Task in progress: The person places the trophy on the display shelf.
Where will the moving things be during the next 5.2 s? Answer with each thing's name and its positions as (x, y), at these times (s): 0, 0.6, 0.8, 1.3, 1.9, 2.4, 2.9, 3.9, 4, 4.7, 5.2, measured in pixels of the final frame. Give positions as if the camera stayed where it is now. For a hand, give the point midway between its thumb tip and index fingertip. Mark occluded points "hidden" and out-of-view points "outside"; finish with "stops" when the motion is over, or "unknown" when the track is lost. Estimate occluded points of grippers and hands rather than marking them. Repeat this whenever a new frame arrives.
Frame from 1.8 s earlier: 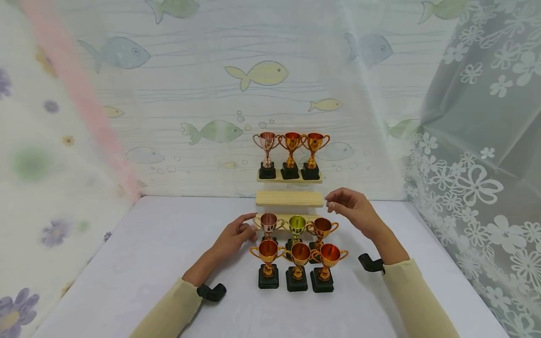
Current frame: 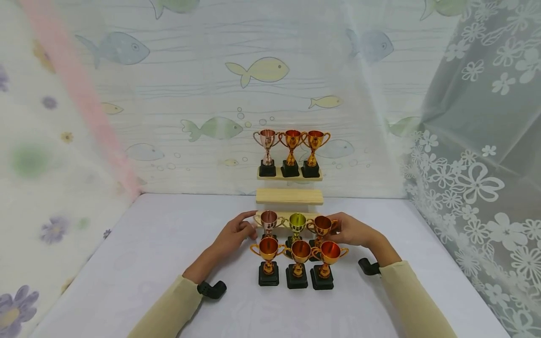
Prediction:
copper-orange trophy with black base: (320, 235) (321, 235) (322, 232) (327, 226) (332, 215) (327, 197) (316, 183) (291, 172) (290, 171) (276, 170) (272, 176)
right hand: (317, 237) (317, 237) (319, 235) (323, 230) (330, 218) (324, 200) (317, 187) (288, 174) (286, 172) (273, 172) (270, 178)

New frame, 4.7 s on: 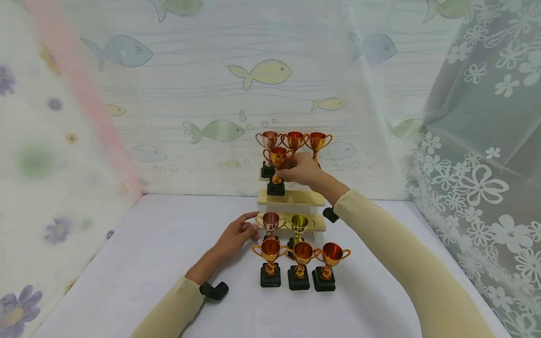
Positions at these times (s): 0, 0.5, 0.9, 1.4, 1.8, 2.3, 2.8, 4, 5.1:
copper-orange trophy with black base: (277, 171) (273, 176) (271, 177) stops
right hand: (274, 172) (271, 178) (268, 178) (266, 180) (265, 180) (274, 182) (284, 188) (327, 227) (330, 263)

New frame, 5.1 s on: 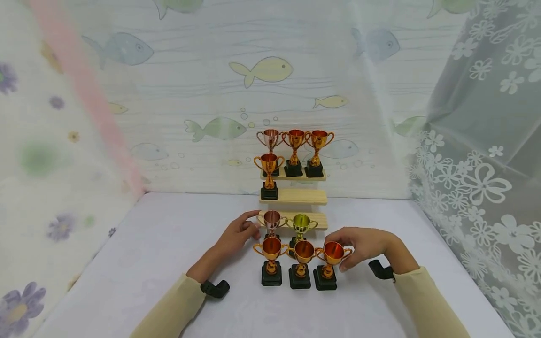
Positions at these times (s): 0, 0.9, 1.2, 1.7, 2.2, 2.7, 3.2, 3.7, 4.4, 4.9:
copper-orange trophy with black base: (329, 265) (329, 265) (331, 264) (339, 259) (345, 247) (347, 226) (344, 201) (332, 190) (313, 185) (307, 183)
right hand: (331, 262) (324, 265) (325, 265) (333, 259) (339, 249) (342, 229) (341, 204) (329, 193) (310, 186) (304, 185)

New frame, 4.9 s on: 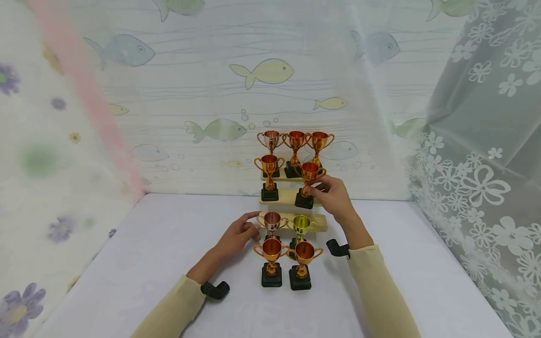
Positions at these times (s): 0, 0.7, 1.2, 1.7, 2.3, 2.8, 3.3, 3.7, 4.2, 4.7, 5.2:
copper-orange trophy with black base: (308, 184) (302, 181) (299, 179) stops
right hand: (304, 186) (299, 185) (298, 186) (297, 186) (305, 194) (308, 212) (307, 228) (302, 234) stops

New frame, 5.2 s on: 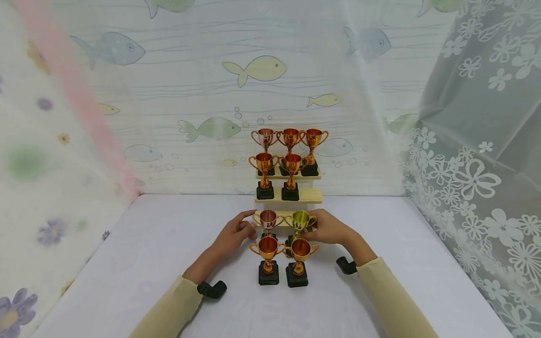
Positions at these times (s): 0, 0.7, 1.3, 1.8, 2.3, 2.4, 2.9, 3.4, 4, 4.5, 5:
yellow-gold trophy with black base: (298, 230) (304, 224) (314, 209) (320, 196) (321, 185) (320, 183) (320, 180) (319, 179) (316, 177) stops
right hand: (295, 233) (301, 228) (310, 212) (317, 197) (318, 188) (317, 186) (317, 182) (316, 182) (313, 180) (312, 180) (320, 184)

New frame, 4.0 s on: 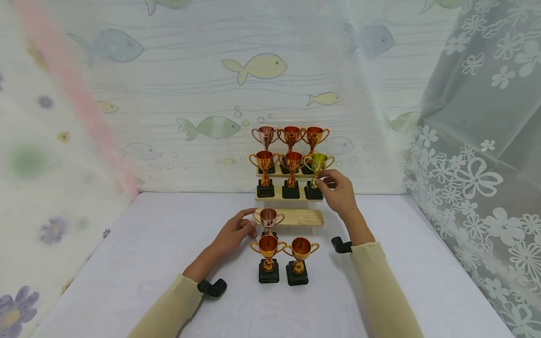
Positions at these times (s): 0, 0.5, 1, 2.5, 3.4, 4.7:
copper-orange trophy with black base: (299, 261) (299, 261) (299, 261) (299, 260) (299, 260) (302, 244)
right hand: (314, 178) (313, 179) (321, 183) (294, 255) (292, 265) (296, 244)

